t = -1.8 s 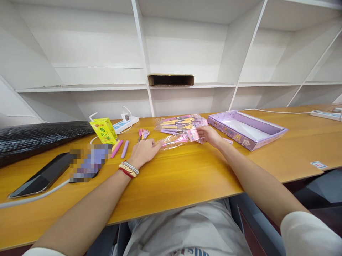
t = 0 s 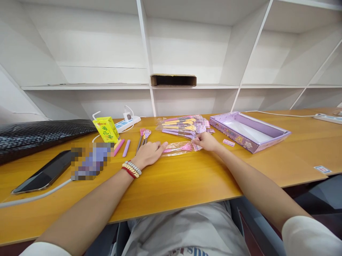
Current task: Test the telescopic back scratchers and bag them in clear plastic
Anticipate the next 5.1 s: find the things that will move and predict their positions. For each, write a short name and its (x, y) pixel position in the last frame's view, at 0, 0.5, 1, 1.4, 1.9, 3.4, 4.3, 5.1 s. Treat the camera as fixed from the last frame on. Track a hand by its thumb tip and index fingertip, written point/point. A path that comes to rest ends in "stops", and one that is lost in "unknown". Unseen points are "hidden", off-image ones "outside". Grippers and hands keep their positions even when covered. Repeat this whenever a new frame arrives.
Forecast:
pink back scratcher in clear plastic bag: (180, 148) (176, 149) (176, 149) (179, 148) (179, 148) (181, 117) (181, 121) (179, 121)
left hand: (166, 144)/(160, 153) (156, 143)/(160, 145) unknown
right hand: (194, 141)/(201, 144) (198, 141)/(203, 144) (199, 140)/(203, 144) (199, 141)/(203, 145) (199, 141)/(202, 145) (198, 111)/(200, 116) (198, 122)/(198, 120) (197, 127)/(197, 126)

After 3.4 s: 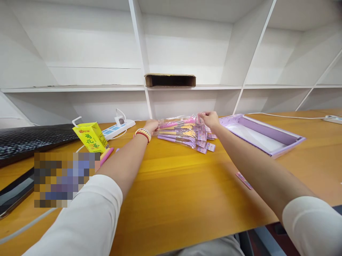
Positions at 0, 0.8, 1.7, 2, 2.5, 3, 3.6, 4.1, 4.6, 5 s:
left hand: (163, 124)/(161, 124) (161, 127)/(158, 125) (155, 125)/(151, 123) (141, 143)/(140, 145) (138, 150)/(135, 154) (141, 152)/(134, 156) stops
right hand: (199, 115)/(201, 120) (199, 126)/(198, 124) (197, 134)/(197, 132) (199, 141)/(203, 146) (198, 148)/(204, 152) (196, 153)/(200, 156) (195, 156)/(198, 158) stops

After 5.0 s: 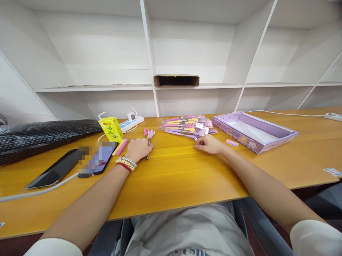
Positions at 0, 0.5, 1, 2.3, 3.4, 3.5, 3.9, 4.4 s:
purple-claw telescopic back scratcher: (150, 144) (155, 144) (180, 154) (182, 147) (187, 144) (189, 141) (199, 140) (204, 133)
purple handle grip: (131, 146) (131, 146) (131, 146) (131, 146) (131, 146) (131, 146) (133, 143) (134, 140)
left hand: (151, 144)/(146, 147) (157, 143)/(151, 149) (171, 156)/(166, 158) (172, 150)/(166, 152) (174, 155)/(175, 151) (172, 150)/(172, 147) (136, 139)/(132, 140) (137, 138)/(130, 141)
right hand: (196, 147)/(198, 148) (197, 146)/(198, 148) (194, 150)/(192, 140) (192, 151)/(197, 146) (194, 141)/(189, 140) (197, 135)/(193, 136) (201, 127)/(201, 131) (205, 125)/(205, 131)

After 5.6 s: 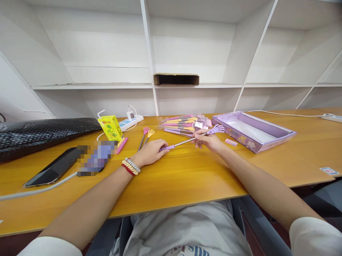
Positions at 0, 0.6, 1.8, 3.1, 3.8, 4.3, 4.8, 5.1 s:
purple-claw telescopic back scratcher: (197, 138) (196, 136) (192, 141) (186, 138) (188, 140) (190, 142) stops
purple handle grip: (166, 149) (165, 145) (165, 148) (154, 141) (153, 146) (157, 147) (161, 148) (161, 148)
left hand: (169, 150)/(167, 149) (166, 146)/(167, 145) (169, 150)/(175, 144) (158, 142)/(155, 144) (152, 136)/(160, 142) (153, 133)/(163, 142) (157, 135)/(164, 145) (163, 142)/(165, 148)
right hand: (196, 136)/(193, 136) (202, 127)/(192, 136) (193, 134)/(192, 146) (196, 138)/(196, 140) (202, 136)/(197, 138) (202, 136)/(197, 139) (200, 136)/(194, 139) (197, 139)/(192, 141)

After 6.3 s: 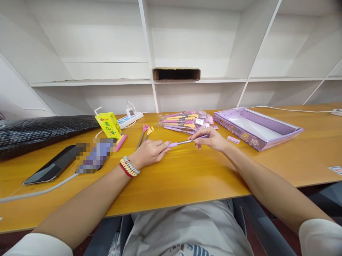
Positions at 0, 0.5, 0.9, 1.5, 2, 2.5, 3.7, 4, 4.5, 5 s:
purple-claw telescopic back scratcher: (191, 141) (187, 142) (182, 152) (182, 152) (185, 147) (186, 145) (187, 148) (184, 150) (184, 152) (183, 147)
purple handle grip: (169, 146) (160, 143) (160, 149) (164, 150) (165, 145) (164, 143) (165, 148) (164, 148) (168, 150) (166, 147)
left hand: (168, 150)/(171, 144) (164, 147)/(155, 147) (161, 152)/(153, 153) (160, 148)/(157, 150) (165, 146)/(166, 137) (161, 144)/(161, 134) (161, 149)/(156, 151) (161, 147)/(156, 150) (161, 148)/(158, 150) (165, 147)/(160, 146)
right hand: (195, 142)/(192, 140) (193, 139)/(186, 144) (184, 155)/(185, 156) (183, 155)/(187, 159) (185, 149)/(187, 151) (188, 146)/(188, 148) (190, 151)/(189, 152) (187, 153)/(190, 158) (185, 156)/(186, 158) (187, 154)/(181, 145)

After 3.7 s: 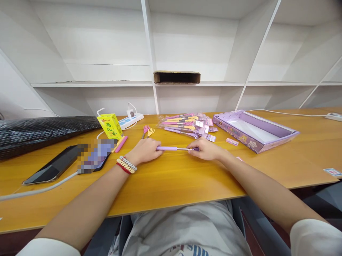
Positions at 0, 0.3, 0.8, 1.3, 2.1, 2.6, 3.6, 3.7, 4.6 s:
purple-claw telescopic back scratcher: (188, 149) (185, 151) (184, 153) (183, 148) (182, 141) (177, 151) (192, 123) (196, 122) (199, 124)
purple handle grip: (166, 149) (165, 149) (168, 151) (167, 148) (167, 144) (157, 167) (127, 136) (123, 134) (122, 136)
left hand: (162, 150)/(157, 152) (162, 148)/(157, 151) (162, 149)/(159, 151) (166, 148)/(161, 147) (170, 147)/(167, 145) (178, 155)/(180, 153) (153, 132)/(154, 133) (150, 131)/(151, 131) (149, 136)/(148, 132)
right hand: (190, 152)/(189, 154) (187, 154)/(191, 159) (185, 157)/(187, 159) (188, 155)/(182, 146) (193, 132)/(192, 135) (189, 140)/(190, 140) (237, 112)/(238, 114) (244, 111)/(245, 112) (281, 112)/(262, 112)

